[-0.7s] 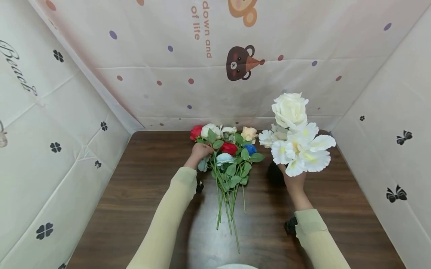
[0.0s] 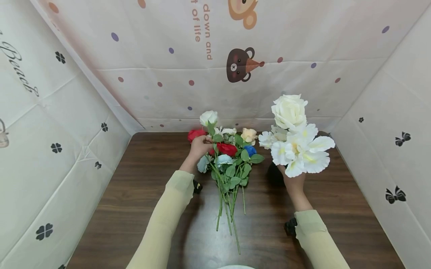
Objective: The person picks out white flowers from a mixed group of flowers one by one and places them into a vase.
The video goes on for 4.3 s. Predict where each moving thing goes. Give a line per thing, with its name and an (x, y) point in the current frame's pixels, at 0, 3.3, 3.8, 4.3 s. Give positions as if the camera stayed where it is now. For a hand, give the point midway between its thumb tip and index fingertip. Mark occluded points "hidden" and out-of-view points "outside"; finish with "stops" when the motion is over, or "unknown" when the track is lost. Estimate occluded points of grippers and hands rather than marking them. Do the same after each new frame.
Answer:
large white rose: (209, 120) (256, 123) (272, 82) (278, 102)
left hand: (215, 144) (268, 134) (271, 121) (280, 127)

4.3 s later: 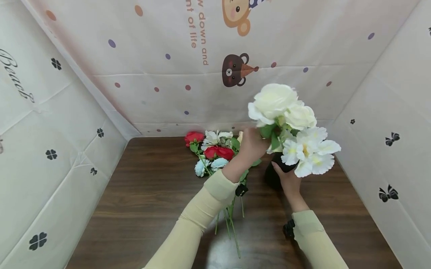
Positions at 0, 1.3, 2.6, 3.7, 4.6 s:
large white rose: (273, 105) (285, 119) stops
white iris: (213, 138) (213, 138) (214, 136) (213, 127) (218, 109)
left hand: (275, 129) (279, 141) (218, 146) (218, 137) (221, 124)

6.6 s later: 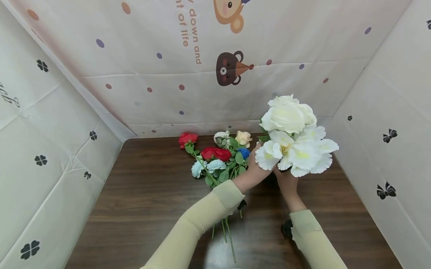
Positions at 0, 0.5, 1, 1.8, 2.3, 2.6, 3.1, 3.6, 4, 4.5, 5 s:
white flower stem with two blooms and a bud: (222, 139) (222, 139) (222, 139) (222, 139) (224, 139) (225, 136) (227, 132) (217, 121) (212, 115) (208, 105) (200, 107)

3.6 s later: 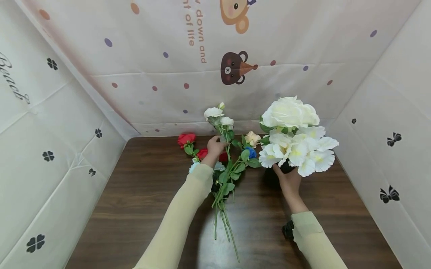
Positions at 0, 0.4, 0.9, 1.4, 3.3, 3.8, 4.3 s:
white flower stem with two blooms and a bud: (220, 120) (216, 114) (212, 104) (205, 106) (263, 143) (248, 123) (255, 123)
left hand: (227, 139) (225, 134) (223, 125) (231, 126) (274, 149) (268, 132) (271, 132)

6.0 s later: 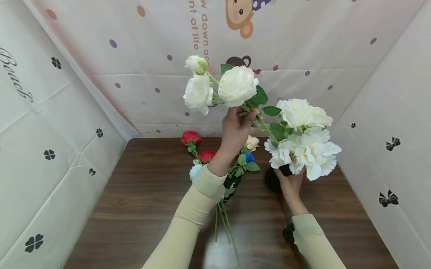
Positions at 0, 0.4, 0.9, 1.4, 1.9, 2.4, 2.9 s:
white flower stem with two blooms and a bud: (224, 90) (217, 90) (229, 93) (215, 99) (242, 96) (259, 117) (269, 122)
left hand: (255, 108) (249, 109) (255, 113) (248, 109) (269, 114) (281, 128) (287, 137)

